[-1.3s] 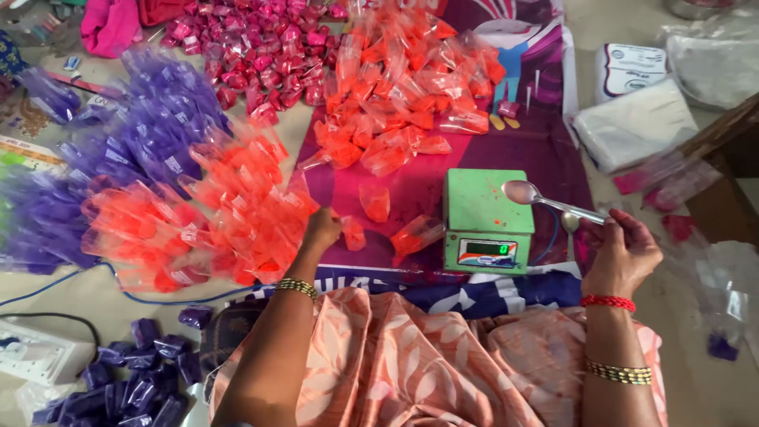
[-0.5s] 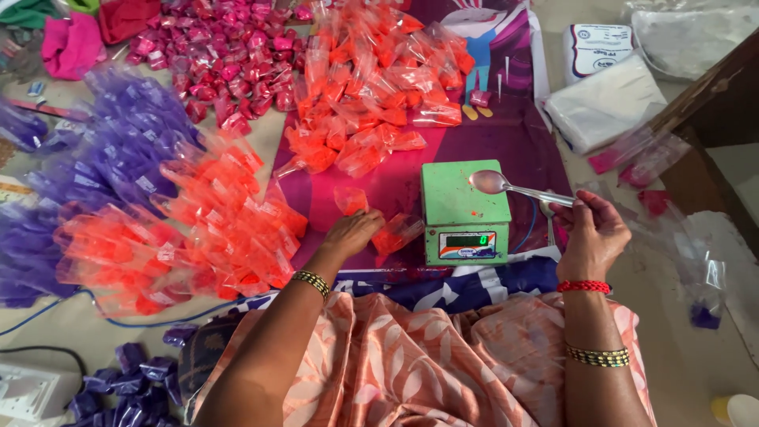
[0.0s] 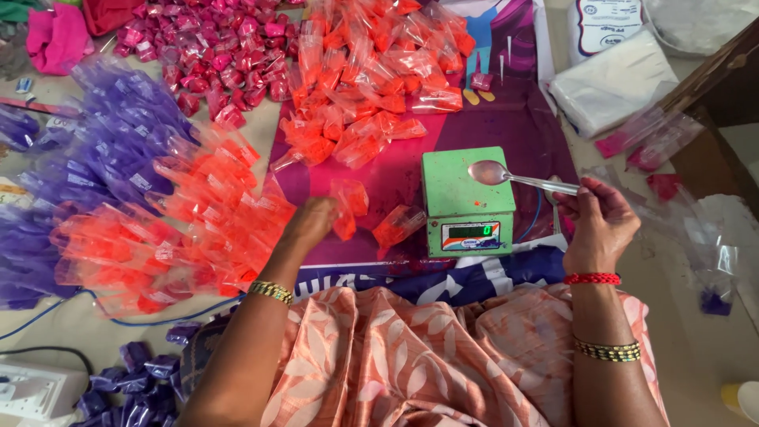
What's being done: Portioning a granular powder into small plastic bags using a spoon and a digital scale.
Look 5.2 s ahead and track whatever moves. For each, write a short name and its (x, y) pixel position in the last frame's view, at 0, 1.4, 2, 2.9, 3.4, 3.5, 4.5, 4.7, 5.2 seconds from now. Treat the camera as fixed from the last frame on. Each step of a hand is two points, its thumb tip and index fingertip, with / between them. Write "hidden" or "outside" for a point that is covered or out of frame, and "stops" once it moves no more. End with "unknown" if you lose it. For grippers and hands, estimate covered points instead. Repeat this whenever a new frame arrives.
long steel spoon: (522, 179) (515, 186) (522, 175) (532, 169) (536, 150) (536, 145) (492, 122) (455, 140) (453, 153)
small bag of orange powder: (343, 218) (356, 230) (344, 228) (450, 179) (449, 156) (449, 156) (449, 156) (449, 156) (439, 167)
small bag of orange powder: (397, 227) (397, 227) (397, 227) (397, 227) (397, 227) (397, 227) (397, 227) (382, 217) (374, 223)
left hand: (337, 214)/(334, 216) (360, 229)/(353, 224) (351, 229)/(347, 227) (455, 162)/(451, 159) (343, 247)/(343, 243) (344, 250)/(342, 243) (373, 253)/(370, 241) (388, 235)/(387, 231) (434, 186)/(430, 174)
right hand: (585, 189)/(583, 182) (575, 187)/(571, 182) (587, 183)/(583, 177) (595, 186)/(593, 178) (591, 177)/(592, 170) (587, 176)/(589, 169) (538, 115)/(535, 103) (475, 134)/(472, 118) (474, 148)/(475, 136)

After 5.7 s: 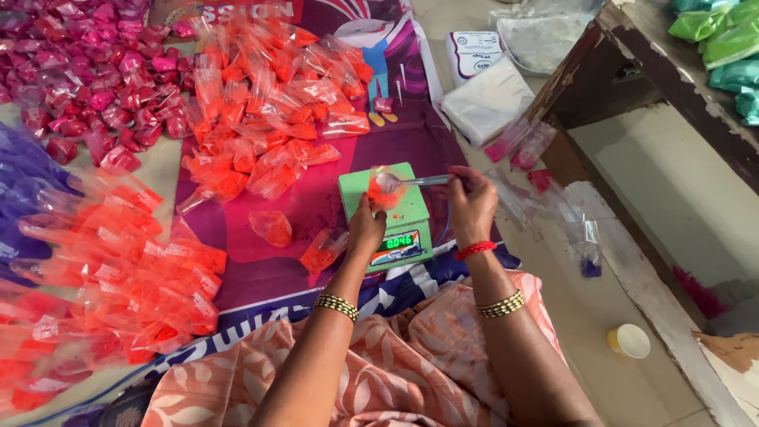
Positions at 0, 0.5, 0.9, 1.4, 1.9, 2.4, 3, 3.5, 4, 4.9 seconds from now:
long steel spoon: (415, 181) (421, 179) (386, 204) (352, 224) (435, 150) (409, 160) (413, 166) (438, 165) (447, 169) (361, 203)
small bag of orange powder: (383, 191) (396, 168) (396, 168) (396, 168) (396, 168) (397, 170) (394, 169) (409, 164) stops
small bag of orange powder: (323, 251) (343, 226) (338, 224) (335, 233) (317, 223) (329, 213) (329, 213) (338, 204) (329, 231) (325, 224)
left hand: (381, 210)/(367, 194) (340, 218)/(337, 219) (333, 224)/(333, 215) (327, 225)/(326, 211) (310, 221)/(304, 209) (383, 198)/(371, 179) (388, 201)/(382, 182) (326, 201)/(328, 184) (334, 206)/(334, 207) (317, 233)/(326, 227)
right hand: (452, 176)/(448, 169) (469, 181)/(463, 178) (427, 199)/(422, 195) (375, 242)/(364, 226) (489, 168)/(485, 160) (424, 156)/(419, 143) (440, 156)/(438, 145) (485, 168)/(481, 164) (504, 175)/(497, 171) (400, 200)/(395, 195)

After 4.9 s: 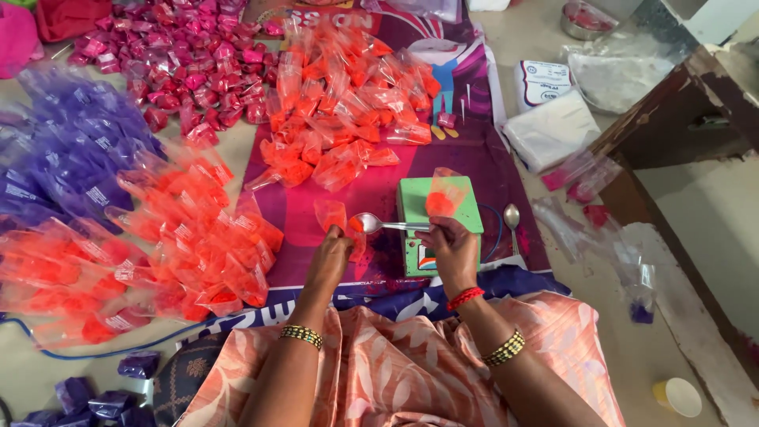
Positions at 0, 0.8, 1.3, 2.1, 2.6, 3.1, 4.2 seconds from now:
long steel spoon: (394, 225) (377, 229) (509, 202) (522, 201) (521, 211) (584, 166) (501, 193)
small bag of orange powder: (355, 241) (361, 241) (347, 237) (346, 228) stops
left hand: (345, 248)/(354, 243) (355, 244)/(355, 243) (343, 235)/(345, 229) (340, 244)/(333, 226) (360, 260)/(353, 254) (275, 211)/(294, 198) (347, 250)/(350, 253)
right hand: (434, 227)/(429, 221) (407, 249)/(396, 232) (561, 229)/(559, 217) (568, 233)/(570, 226) (566, 237)/(567, 230) (620, 223)/(622, 215) (563, 226)/(561, 223)

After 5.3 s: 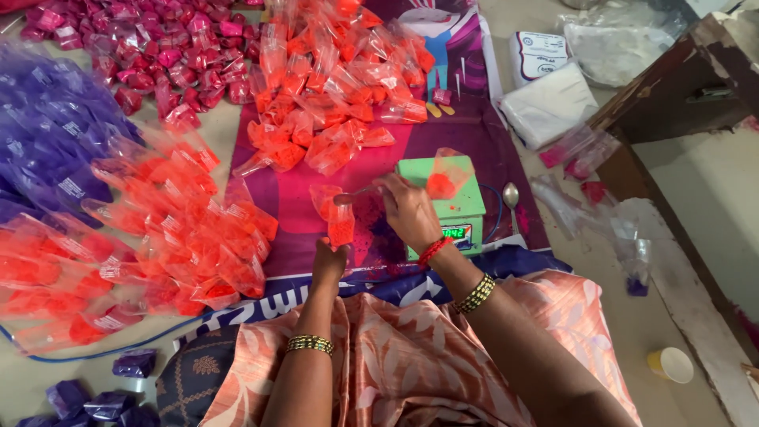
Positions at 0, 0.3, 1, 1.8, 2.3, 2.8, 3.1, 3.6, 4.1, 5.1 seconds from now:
long steel spoon: (359, 192) (358, 215) (490, 162) (471, 166) (473, 167) (478, 169) (492, 159) (397, 191) (356, 197) (545, 168)
small bag of orange powder: (340, 223) (342, 225) (335, 221) (340, 220) (340, 220) (340, 220) (345, 205) (336, 217) (339, 215) (331, 209)
left hand: (348, 247)/(335, 239) (348, 246)/(331, 236) (345, 247)/(335, 235) (375, 227)/(374, 224) (430, 200)/(412, 178) (429, 203)/(410, 179) (349, 202)/(344, 185) (327, 219)/(328, 211) (327, 222)/(329, 215) (332, 225)/(326, 202)
right hand: (384, 189)/(377, 180) (377, 209)/(370, 201) (544, 171)/(546, 160) (490, 162)/(489, 152) (489, 162)/(493, 152) (517, 165)/(516, 158) (544, 167)/(541, 162) (447, 189)/(444, 185) (380, 204)/(376, 190) (583, 203)/(584, 197)

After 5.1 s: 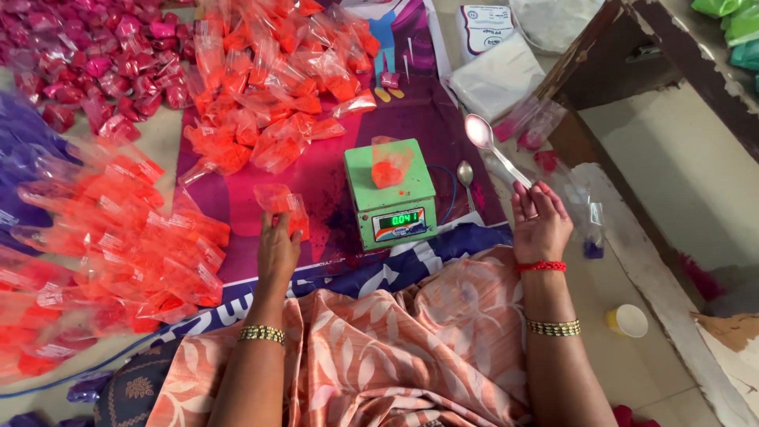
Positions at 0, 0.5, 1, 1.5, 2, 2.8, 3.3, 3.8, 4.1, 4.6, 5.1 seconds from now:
long steel spoon: (500, 155) (464, 150) (403, 158) (413, 155) (394, 162) (310, 204) (328, 187) (481, 153) (495, 161) (509, 168) (514, 175)
small bag of orange powder: (389, 165) (389, 165) (389, 165) (389, 165) (389, 165) (389, 165) (389, 165) (389, 165) (414, 178) (284, 153) (152, 167)
small bag of orange powder: (294, 217) (292, 217) (285, 219) (284, 222) (294, 223) (299, 220) (294, 217) (316, 225) stops
left hand: (298, 232)/(289, 210) (316, 236)/(309, 216) (319, 238)/(312, 222) (317, 239)/(311, 223) (294, 228)/(286, 210) (293, 232)/(299, 217) (293, 232)/(296, 216) (325, 217)/(317, 191) (413, 178)/(412, 167) (257, 144)/(265, 144) (174, 189)/(161, 183)
right hand: (540, 188)/(541, 182) (518, 167)/(517, 160) (419, 152)/(416, 141) (453, 146)/(451, 139) (451, 162)/(448, 157) (339, 203)/(335, 192) (365, 192)/(362, 185) (527, 182)/(526, 177) (548, 189)/(547, 182) (560, 198)/(564, 193) (571, 201)/(568, 197)

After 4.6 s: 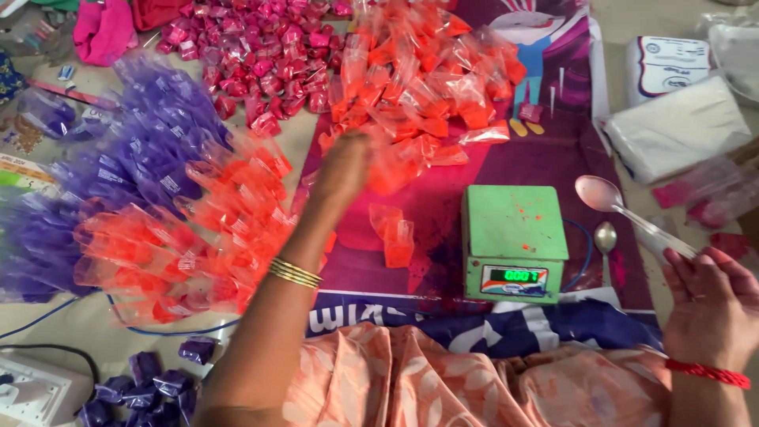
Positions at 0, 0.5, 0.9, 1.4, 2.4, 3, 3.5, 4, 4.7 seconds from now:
long steel spoon: (634, 218) (640, 227) (633, 220) (635, 224) (632, 221) (620, 233) (603, 224) (596, 225) (594, 226)
small bag of orange powder: (384, 166) (271, 159) hidden hidden hidden hidden hidden hidden hidden
small bag of orange powder: hidden hidden hidden hidden (371, 158) (384, 212) (369, 264) (382, 277) (375, 265)
left hand: (362, 154)/(369, 154) (284, 181)/(275, 174) (375, 197)/(375, 196) (379, 210)/(385, 202) (392, 173)/(390, 170) (377, 193)/(367, 203) (356, 250)/(346, 237) (370, 266)/(373, 262) (368, 263)/(365, 258)
right hand: (702, 267)/(709, 263) (719, 274)/(714, 267) (703, 267)/(709, 264) (708, 263)/(710, 256) (712, 258)/(711, 250) (692, 266)/(691, 259) (668, 252)/(667, 247) (658, 251)/(657, 246) (655, 247)/(653, 242)

